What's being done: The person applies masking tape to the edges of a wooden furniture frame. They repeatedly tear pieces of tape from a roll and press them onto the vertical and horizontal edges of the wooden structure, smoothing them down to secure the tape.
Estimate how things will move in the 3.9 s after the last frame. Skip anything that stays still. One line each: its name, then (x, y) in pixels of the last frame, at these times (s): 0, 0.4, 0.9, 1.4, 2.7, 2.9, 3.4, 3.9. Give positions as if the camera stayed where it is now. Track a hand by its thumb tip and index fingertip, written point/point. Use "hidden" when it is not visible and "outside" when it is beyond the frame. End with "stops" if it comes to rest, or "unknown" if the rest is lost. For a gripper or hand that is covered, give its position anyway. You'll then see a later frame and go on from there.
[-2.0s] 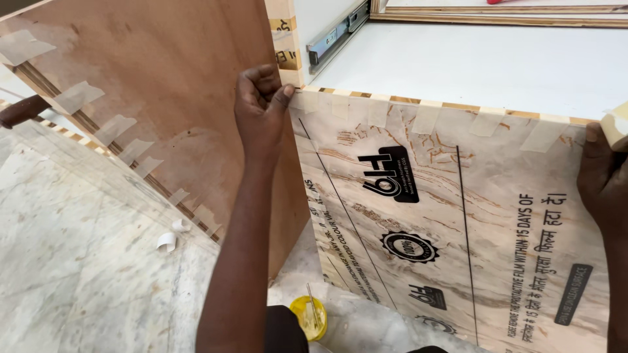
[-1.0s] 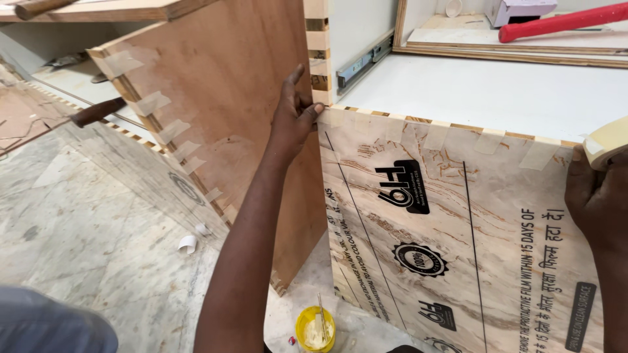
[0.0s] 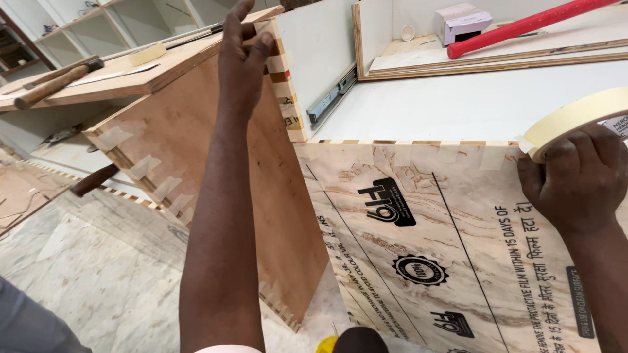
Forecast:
roll of cream masking tape: (579, 123) (573, 127) (576, 129) (570, 136) (611, 117) (589, 113) (571, 48) outside
left hand: (269, 35)/(251, 1) (262, 31)/outside (276, 66)/(253, 41) (280, 73)/(263, 51) (298, 172)/(291, 158) (308, 202)/(303, 201) (420, 257)/(402, 260) (525, 288)/(535, 304)
right hand: (527, 153)/(554, 158) (532, 154)/(559, 165) (535, 154)/(559, 161) (536, 149)/(544, 155) (537, 142)/(560, 132) (538, 141)/(559, 130) (521, 89)/(538, 81) (585, 48)/(580, 33)

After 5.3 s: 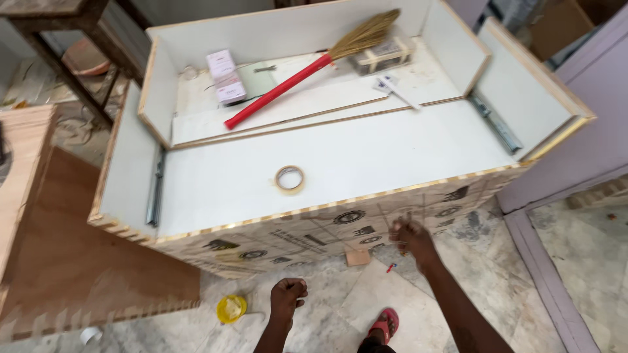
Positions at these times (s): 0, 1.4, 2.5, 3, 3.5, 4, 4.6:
gold metallic edge trim strip: (400, 94) (404, 113) (471, 162) (475, 162) (505, 147) (513, 146) (515, 147)
left hand: (303, 282)/(302, 284) (398, 193)/(392, 197) (481, 172)/(480, 165) (491, 184)/(487, 183) (522, 170)/(517, 166) (523, 171)/(517, 169) (521, 172)/(514, 171)
right hand: (397, 225)/(394, 226) (411, 133)/(413, 130) (490, 189)/(488, 182) (494, 193)/(492, 186) (526, 175)/(525, 172) (517, 182)/(519, 175) (516, 183)/(522, 182)

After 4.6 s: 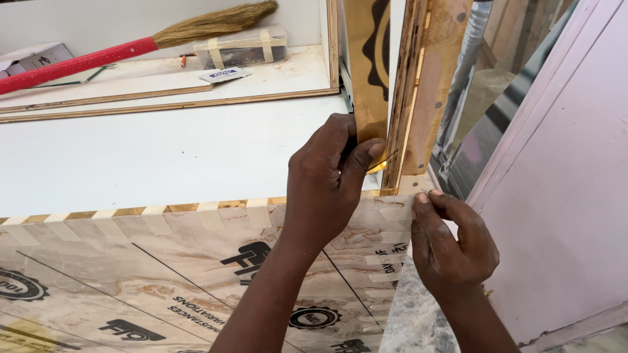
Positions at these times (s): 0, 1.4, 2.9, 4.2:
gold metallic edge trim strip: (369, 78) (363, 81) (403, 135) (429, 96)
left hand: (378, 139)/(362, 138) (370, 134)/(352, 136) (418, 167)/(388, 184) (424, 171)/(404, 160)
right hand: (415, 203)/(420, 195) (401, 217)/(395, 198) (426, 211)/(428, 190) (430, 189)/(435, 181)

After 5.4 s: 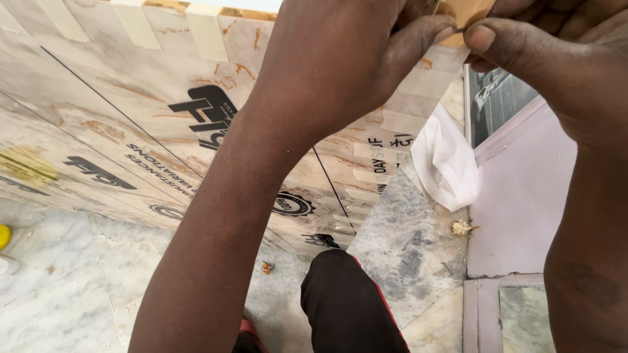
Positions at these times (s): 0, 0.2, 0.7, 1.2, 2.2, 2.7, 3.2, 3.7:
gold metallic edge trim strip: (463, 15) outside outside outside outside outside outside outside
left hand: (443, 31)/(405, 23) (442, 22)/outside (453, 29)/(433, 2) (450, 28)/(442, 23) (435, 20)/(435, 13) (439, 21)/(429, 12) (453, 20)/(448, 13) (462, 30)/outside
right hand: (487, 29)/(478, 20) (481, 35)/(495, 22) (457, 52)/outside (452, 56)/outside (462, 47)/outside (467, 25)/outside (478, 30)/outside (476, 37)/outside

